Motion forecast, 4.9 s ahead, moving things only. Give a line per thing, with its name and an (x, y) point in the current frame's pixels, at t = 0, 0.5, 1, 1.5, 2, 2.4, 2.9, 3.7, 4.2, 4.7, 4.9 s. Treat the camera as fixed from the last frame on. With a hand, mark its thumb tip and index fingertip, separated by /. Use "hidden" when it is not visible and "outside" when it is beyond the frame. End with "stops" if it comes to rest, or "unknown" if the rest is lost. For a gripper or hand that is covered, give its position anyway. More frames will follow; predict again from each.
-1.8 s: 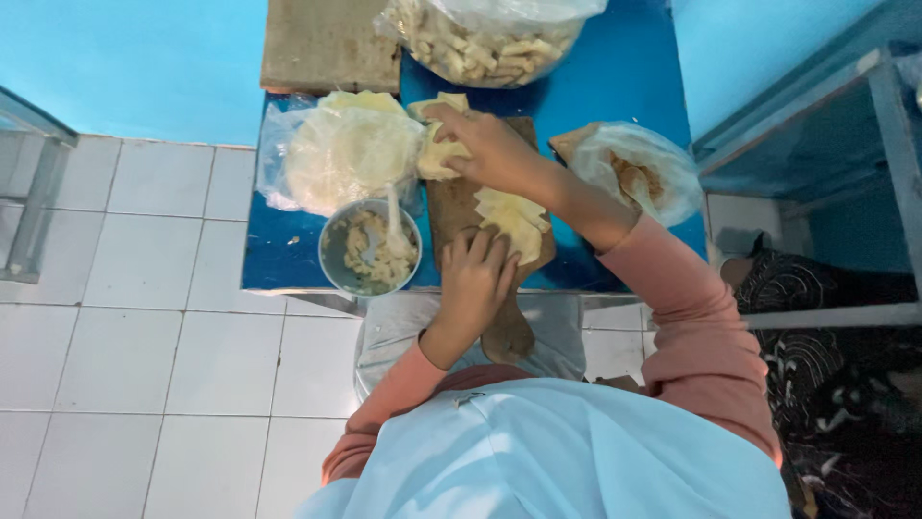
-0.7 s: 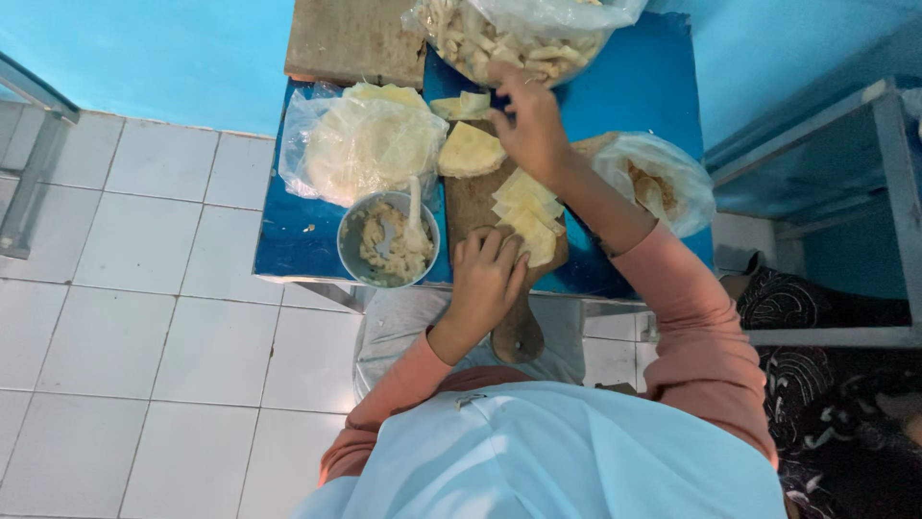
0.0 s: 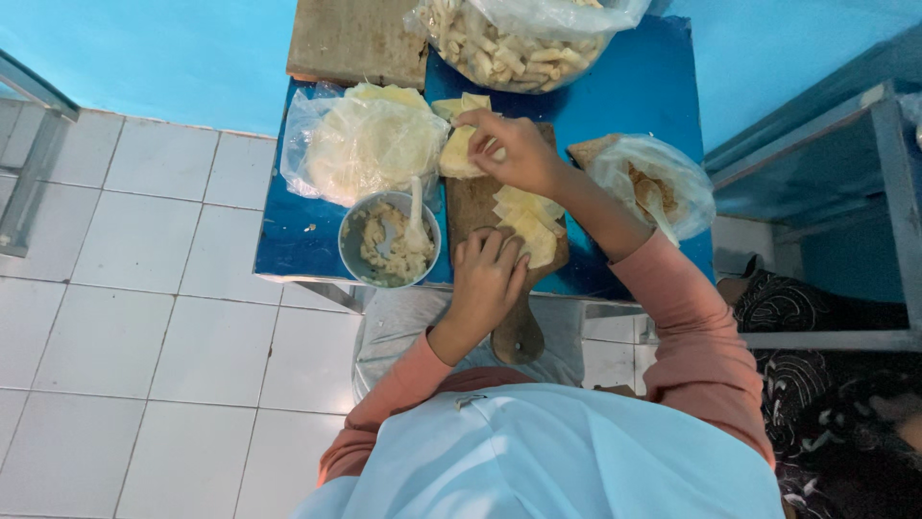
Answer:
thin yellow pastry wrapper: (461, 153) (462, 149) (478, 116) (503, 139) (523, 243) (515, 253) (513, 260) (521, 259) stops
left hand: (525, 260)/(520, 240) (513, 223)/(497, 186) (509, 210)/(477, 168) (482, 188)/(499, 168) (516, 243)/(537, 222) (495, 252)/(497, 209) (488, 254)/(482, 220) (505, 280)/(507, 260) stops
right hand: (473, 161)/(459, 124) (468, 151)/(456, 113) (484, 86)/(472, 54) (515, 127)/(511, 101) (533, 242)/(546, 196) (532, 255)/(547, 222) (536, 254)/(553, 219) (547, 257)/(527, 236) (545, 261)/(514, 239) (541, 259)/(516, 240) (549, 259)/(522, 247)

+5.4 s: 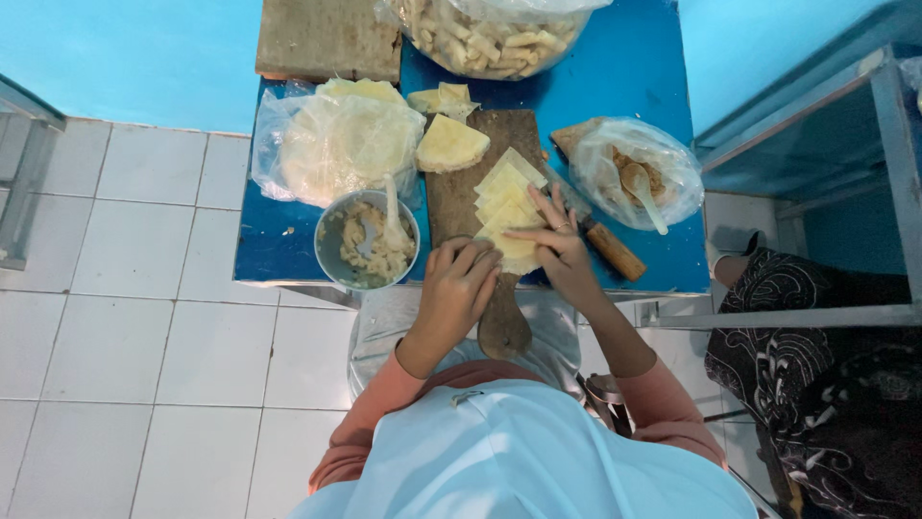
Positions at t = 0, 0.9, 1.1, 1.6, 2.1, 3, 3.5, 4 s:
round bowl of pale paste: (367, 241) (367, 241) (367, 241) (367, 241) (367, 241) (402, 250) (401, 250) (392, 248)
left hand: (495, 272)/(500, 252) (505, 278)/(506, 250) (503, 279)/(504, 253) (501, 278)/(506, 252) (465, 296)/(458, 281) (438, 281)/(365, 259) (437, 280)/(359, 253) (424, 280)/(345, 249)
right hand: (543, 248)/(507, 235) (536, 243)/(510, 231) (551, 232)/(526, 221) (539, 225)/(527, 215) (541, 226)/(522, 212) (492, 259)/(469, 233) (476, 212)/(480, 168) (699, 192)/(746, 145)

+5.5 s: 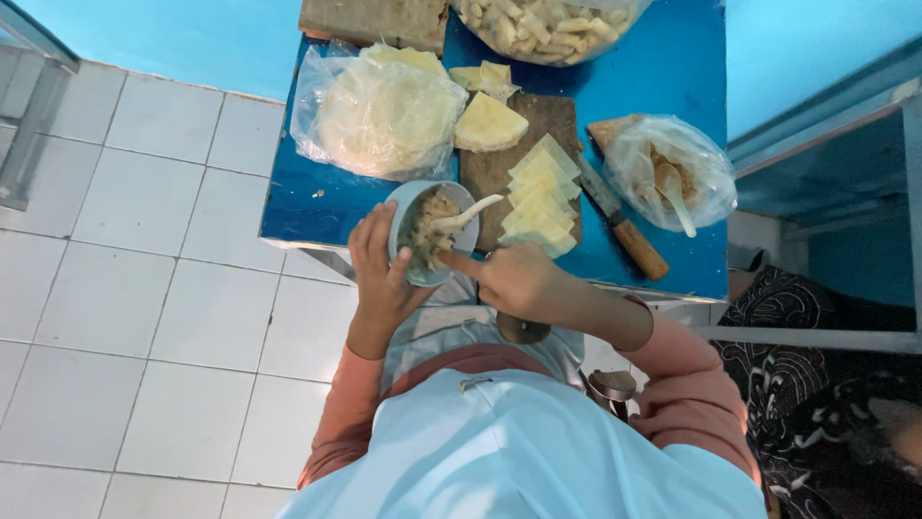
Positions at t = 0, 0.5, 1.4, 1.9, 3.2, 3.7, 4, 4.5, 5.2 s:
round bowl of pale paste: (431, 232) (433, 232) (401, 211) stops
left hand: (452, 271)/(404, 246) (451, 270)/(412, 247) (431, 255)/(330, 205) (461, 288)/(391, 259) (523, 244)/(514, 209) stops
right hand: (481, 286)/(436, 246) (484, 282)/(452, 248) (578, 219)/(563, 191) (566, 240)/(535, 212) (553, 221)/(537, 194) (565, 217)/(541, 197) (567, 210)/(538, 176) (562, 207)/(539, 176) (566, 196)/(533, 164)

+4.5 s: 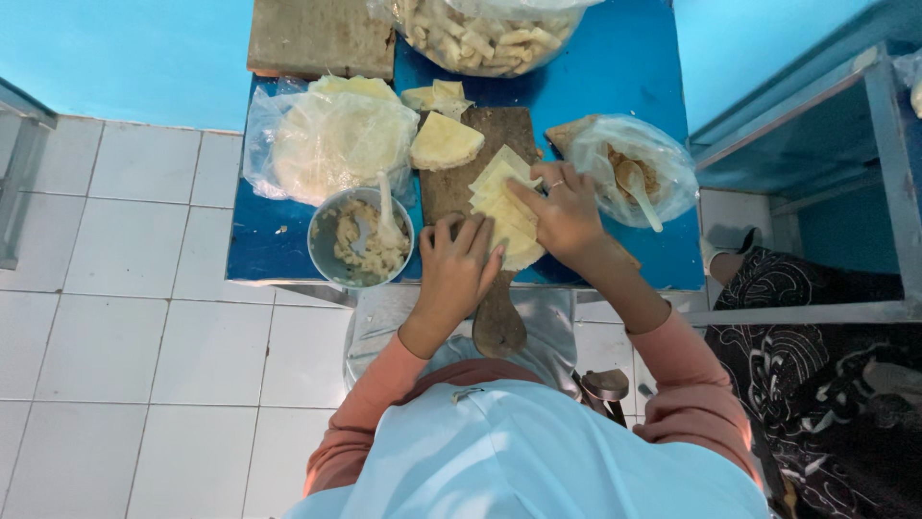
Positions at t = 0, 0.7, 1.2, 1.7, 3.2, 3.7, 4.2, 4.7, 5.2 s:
right hand: (539, 211)/(512, 183) (543, 199)/(505, 171) (543, 200)/(510, 169) (537, 178)/(503, 144) (415, 275)/(405, 268) (423, 277)/(399, 254) (496, 204)/(464, 184) (545, 174)/(518, 143) (556, 191)/(527, 162)

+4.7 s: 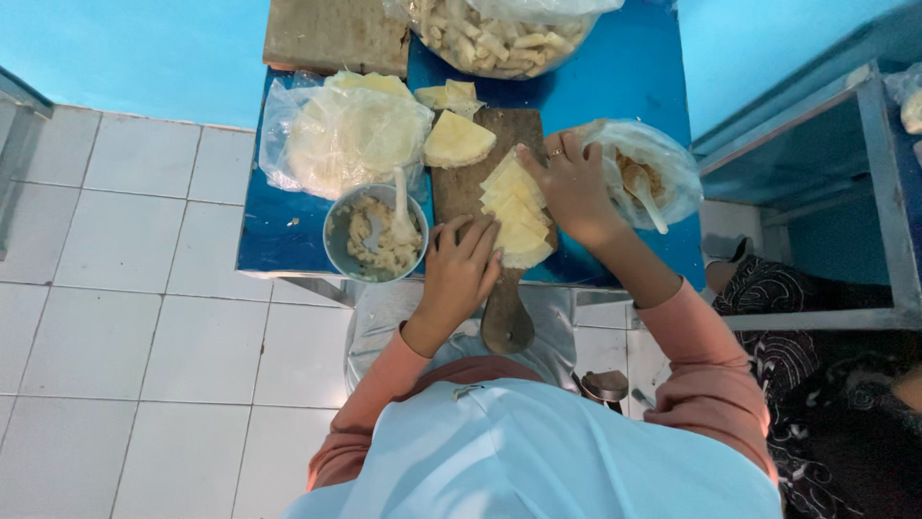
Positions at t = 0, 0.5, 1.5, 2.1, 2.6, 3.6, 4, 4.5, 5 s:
small plastic filling spoon: hidden hidden (636, 191) (636, 180) (631, 178) (560, 231) (534, 249) (536, 247) (648, 197)
left hand: (497, 255)/(495, 223) (494, 255)/(493, 222) (469, 258)/(470, 229) (466, 264)/(467, 234) (466, 266)/(467, 235) (478, 265)/(463, 247) (478, 260)/(471, 250) (468, 257)/(458, 256) (476, 258)/(470, 247)
right hand: (548, 177)/(523, 146) (559, 195)/(531, 165) (638, 210)/(662, 177) (642, 188)/(662, 167) (637, 185)/(656, 165) (601, 238)/(616, 211) (558, 265)/(563, 261) (554, 295)/(556, 284) (644, 226)/(669, 203)

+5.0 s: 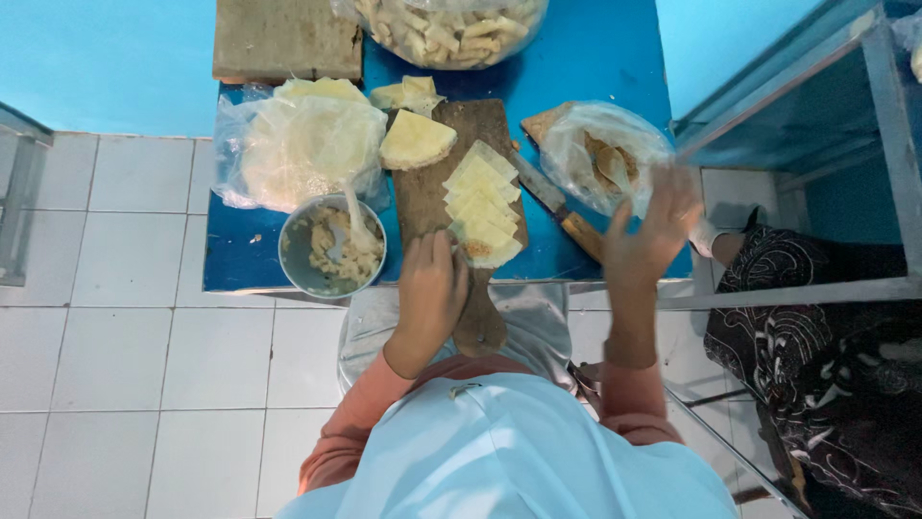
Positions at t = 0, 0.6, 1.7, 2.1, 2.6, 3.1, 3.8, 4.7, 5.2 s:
thin yellow pastry wrapper: (487, 248) (491, 251) (485, 252) (485, 250) (484, 245) (484, 245) (479, 227) (517, 212) hidden
left hand: (459, 254)/(452, 244) (475, 272)/(479, 249) (475, 271)/(478, 251) (477, 270)/(479, 253) (471, 258)/(476, 244) (473, 249)/(476, 238) (471, 236)/(468, 229) (473, 231)/(456, 192) (473, 231)/(457, 196)
right hand: (632, 208)/(653, 183) (517, 252)/(531, 217) (498, 273)/(499, 235) (497, 266)/(495, 229) (498, 250)/(486, 221) (493, 238)/(481, 198) (485, 231)/(478, 205) (512, 234)/(504, 172) (583, 58)/outside

